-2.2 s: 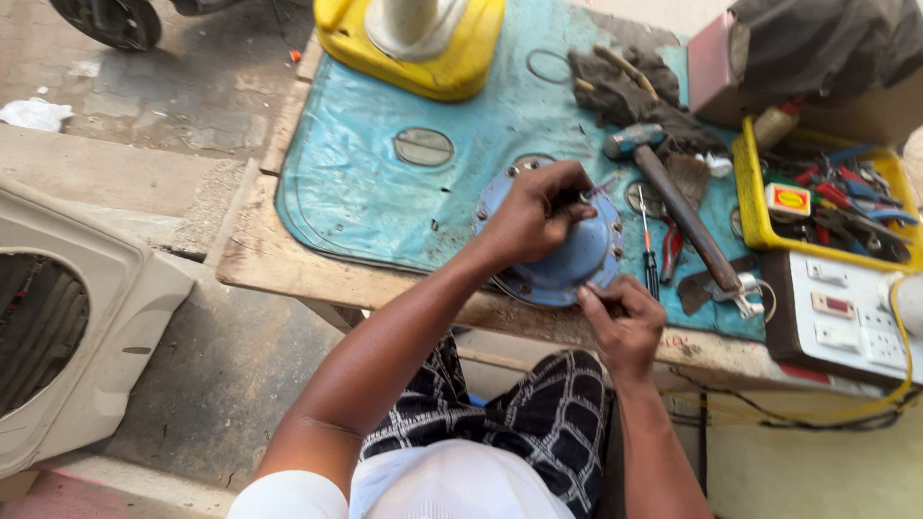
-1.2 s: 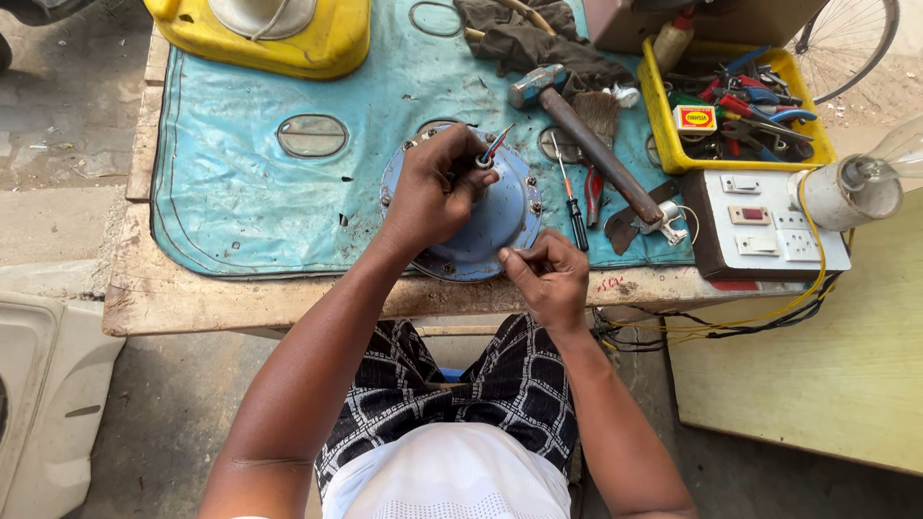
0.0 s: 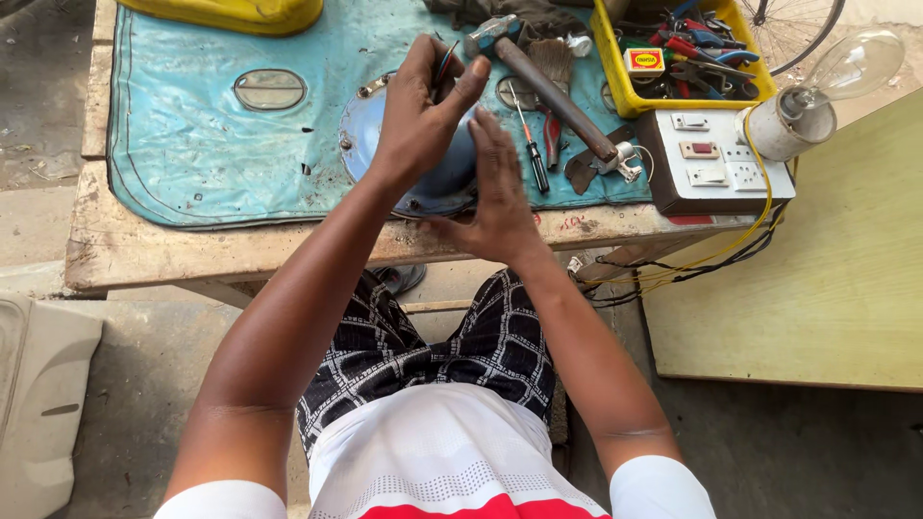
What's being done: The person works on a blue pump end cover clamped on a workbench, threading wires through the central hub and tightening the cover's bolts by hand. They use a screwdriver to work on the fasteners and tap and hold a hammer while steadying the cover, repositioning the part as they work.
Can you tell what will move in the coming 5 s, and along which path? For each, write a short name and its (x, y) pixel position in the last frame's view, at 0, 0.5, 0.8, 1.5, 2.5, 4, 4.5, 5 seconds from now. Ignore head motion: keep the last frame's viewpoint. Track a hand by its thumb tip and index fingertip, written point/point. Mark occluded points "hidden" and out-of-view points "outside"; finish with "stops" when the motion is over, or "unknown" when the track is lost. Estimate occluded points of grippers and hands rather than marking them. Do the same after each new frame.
round blue motor housing with shaft and wires: (414, 147) (414, 154) (410, 151) (416, 153) (415, 151) (412, 161) (413, 172) (420, 164)
left hand: (489, 60)/(450, 77) (477, 82)/(428, 109) (474, 83)/(446, 93) (458, 102)/(424, 98) (448, 106)/(409, 90) (426, 190)/(426, 107) (432, 209)/(426, 124) (445, 225)/(417, 134)
right hand: (421, 224)/(476, 122) (413, 230)/(452, 127) (407, 226)/(452, 125) (404, 233)/(448, 127) (401, 230)/(446, 126) (612, 20)/outside (622, 21)/outside (787, 7)/outside

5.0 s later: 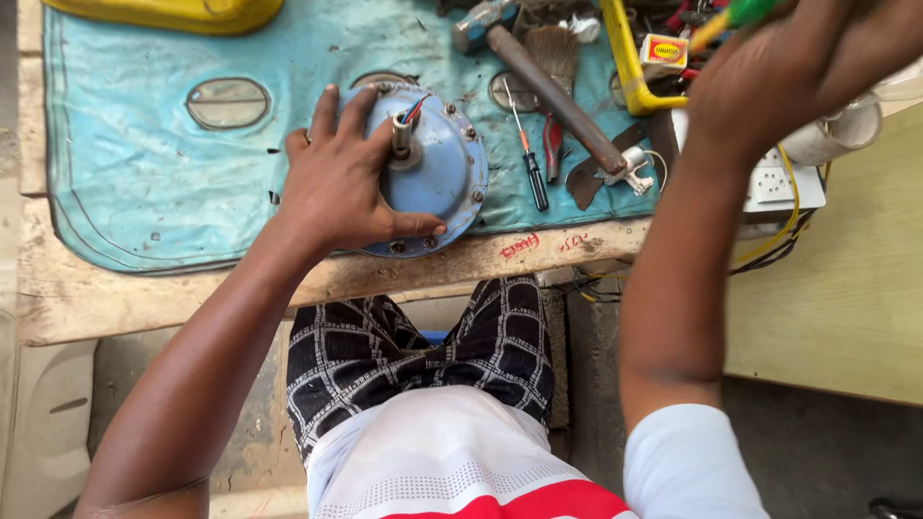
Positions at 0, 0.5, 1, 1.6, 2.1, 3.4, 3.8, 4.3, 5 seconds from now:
green-handled screwdriver: (736, 14) (604, 149) (582, 164) (583, 176) (585, 172) (577, 167) (602, 227) (587, 255) (624, 181)
left hand: (433, 238)/(400, 133) (437, 251)/(421, 121) (438, 253)/(424, 123) (441, 261)/(428, 143) (442, 262)/(433, 141) (438, 258)/(435, 140) (443, 265)/(440, 153) (447, 274)/(445, 167) (433, 221)/(421, 124)
right hand: (844, 4)/outside (708, 141)/(690, 81) (674, 166)/(657, 110) (667, 142)/(614, 120) (687, 139)/(601, 208) (659, 185)/(605, 222) (696, 218)/(631, 260) (598, 277)/(644, 287) (768, 153)/(669, 176)

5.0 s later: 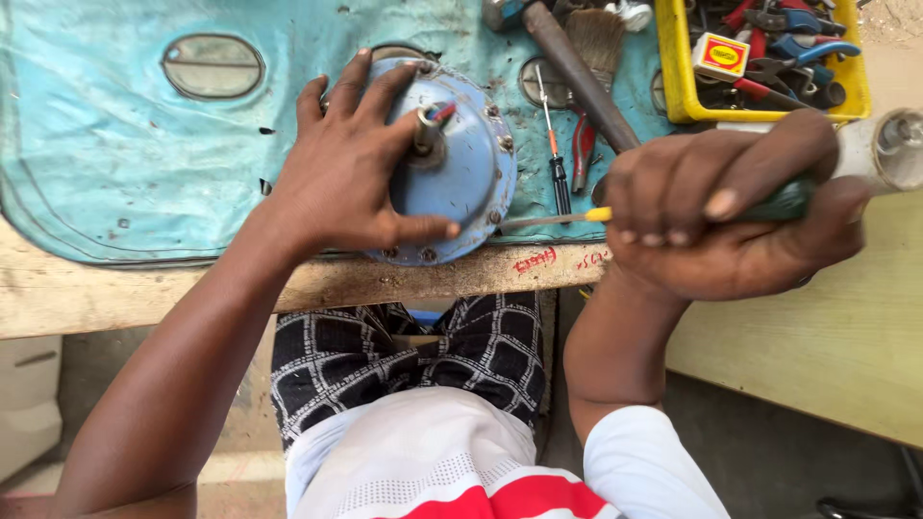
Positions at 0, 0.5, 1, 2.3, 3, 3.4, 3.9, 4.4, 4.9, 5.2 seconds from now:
round blue motor housing with shaft and wires: (415, 161) (411, 150) (400, 149) (422, 150) (426, 152) (426, 160) stops
green-handled screwdriver: (678, 209) (727, 281) (486, 222) (701, 202) (662, 197) (646, 191) (635, 185) (646, 235) (654, 182) (654, 232)
left hand: (447, 219)/(443, 106) (413, 94)/(409, 83) (457, 67)/(421, 77) (438, 254)/(446, 97) (436, 267)/(444, 109) (459, 250)/(452, 126) (461, 254)/(461, 130) (457, 259)/(460, 143) (461, 255)/(469, 129) (457, 258)/(469, 139)
right hand: (861, 204)/(733, 212) (873, 265)/(783, 274) (419, 230)/(479, 130) (872, 211)/(825, 134) (797, 165)/(714, 125) (790, 193)/(684, 186) (784, 214)/(657, 171) (785, 251)/(676, 242) (767, 215)/(653, 252) (781, 260)/(676, 291)

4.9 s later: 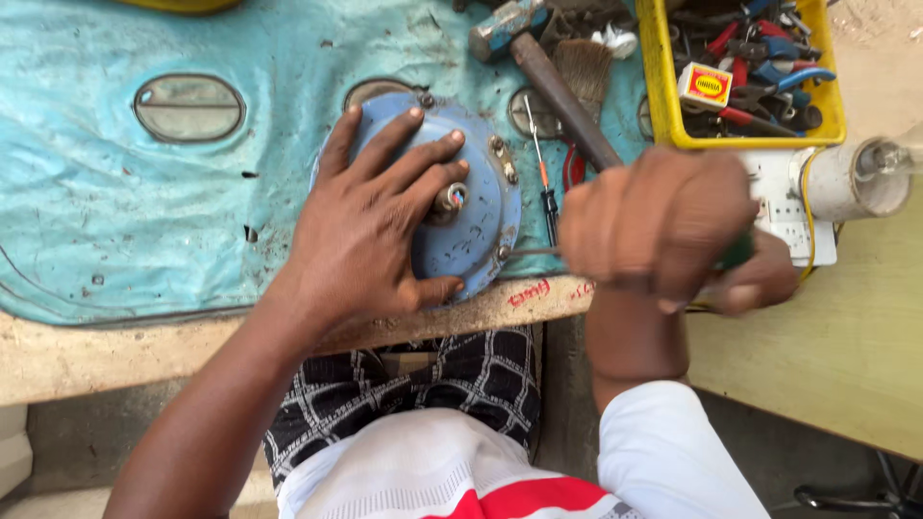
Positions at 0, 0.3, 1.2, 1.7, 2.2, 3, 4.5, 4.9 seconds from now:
round blue motor housing with shaft and wires: (414, 200) (414, 204) (413, 195) (396, 185) (410, 184) (419, 191) (418, 200) (414, 202)
green-handled screwdriver: (656, 249) (653, 286) (701, 216) (500, 257) (496, 254) (694, 208) (678, 264) (642, 249)
left hand: (453, 291)/(459, 166) (449, 296)/(459, 176) (451, 254)/(426, 137) (487, 105)/(429, 139) (472, 139)/(425, 130) (433, 159)/(425, 141) (464, 201)/(450, 178) (464, 214)/(445, 186)
right hand: (774, 299)/(656, 316) (783, 329)/(676, 345) (733, 176)/(694, 170) (429, 286)/(479, 159) (418, 279)/(482, 159) (873, 222)/(806, 163) (771, 273)/(666, 281) (789, 249)/(720, 182)

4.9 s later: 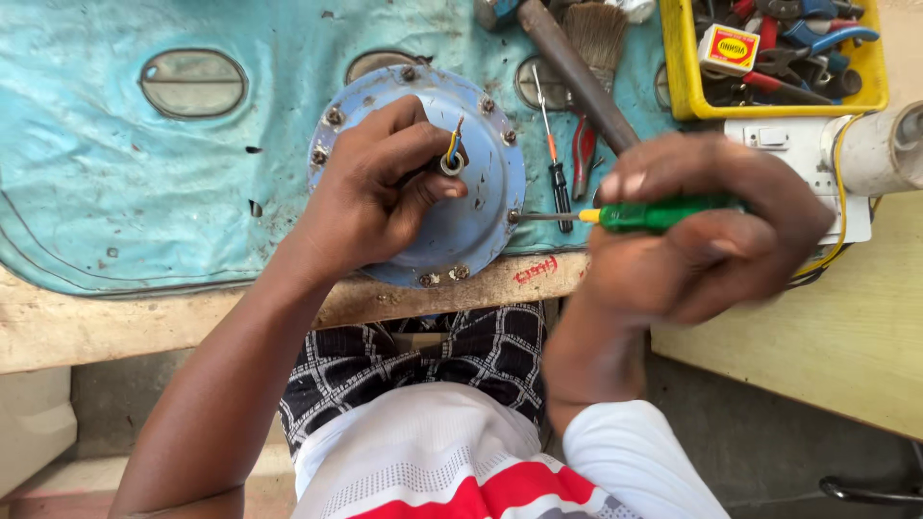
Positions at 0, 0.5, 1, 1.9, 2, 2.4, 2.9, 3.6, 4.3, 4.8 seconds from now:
green-handled screwdriver: (642, 216) (636, 242) (656, 224) (659, 244) (644, 240) (657, 257) (672, 299) (670, 266) (661, 286) (649, 300)
left hand: (466, 187)/(447, 159) (465, 192)/(445, 162) (461, 196)/(438, 170) (464, 208)/(441, 185) (462, 209)/(440, 184) (468, 207)/(454, 178) (457, 231)/(468, 202) (471, 226)/(470, 194) (470, 283)/(495, 234) (481, 261)/(495, 231)
right hand: (800, 212)/(727, 142) (768, 214)/(739, 156) (784, 240)/(710, 197) (781, 281)/(680, 248) (819, 287)/(676, 270) (811, 309)/(687, 316) (882, 396)/(725, 339) (858, 321)/(732, 321) (746, 362)/(734, 360) (684, 362)/(696, 364)

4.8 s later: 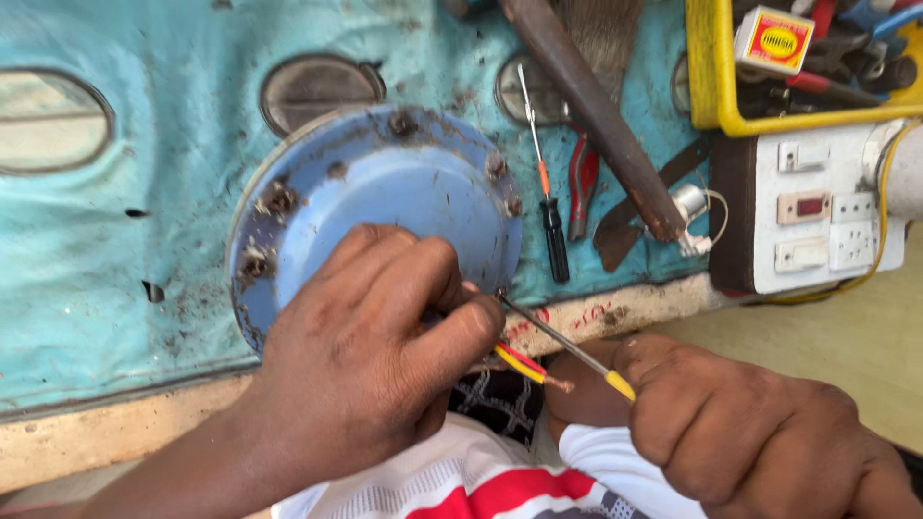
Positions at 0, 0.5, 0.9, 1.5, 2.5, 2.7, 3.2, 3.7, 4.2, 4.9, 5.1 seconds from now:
round blue motor housing with shaft and wires: (375, 242) (374, 244) (376, 242) (378, 224) (361, 222) (368, 228) (365, 214) (367, 221) (360, 221) (347, 230) (354, 252)
green-handled screwdriver: (678, 425) (690, 430) (727, 385) (536, 173) (544, 174) stops
left hand: (456, 349)/(474, 320) (465, 358)/(482, 320) (449, 316)/(467, 283) (443, 156)/(418, 118) (376, 70)/(413, 119) outside/(432, 151) (478, 30)/(408, 113) (454, 72)/(400, 113) (481, 117)/(393, 148) (457, 93)/(416, 128) (465, 196)/(380, 190)
right hand: (720, 506)/(728, 484) (676, 364)/(689, 389) (868, 487)/(789, 418) (515, 204)/(519, 177) (412, 269)/(427, 145) (414, 266)/(430, 135) (404, 260)/(430, 139) (400, 254)/(424, 130) (374, 294)/(431, 150) (394, 291)/(414, 154) (397, 295)/(415, 153)

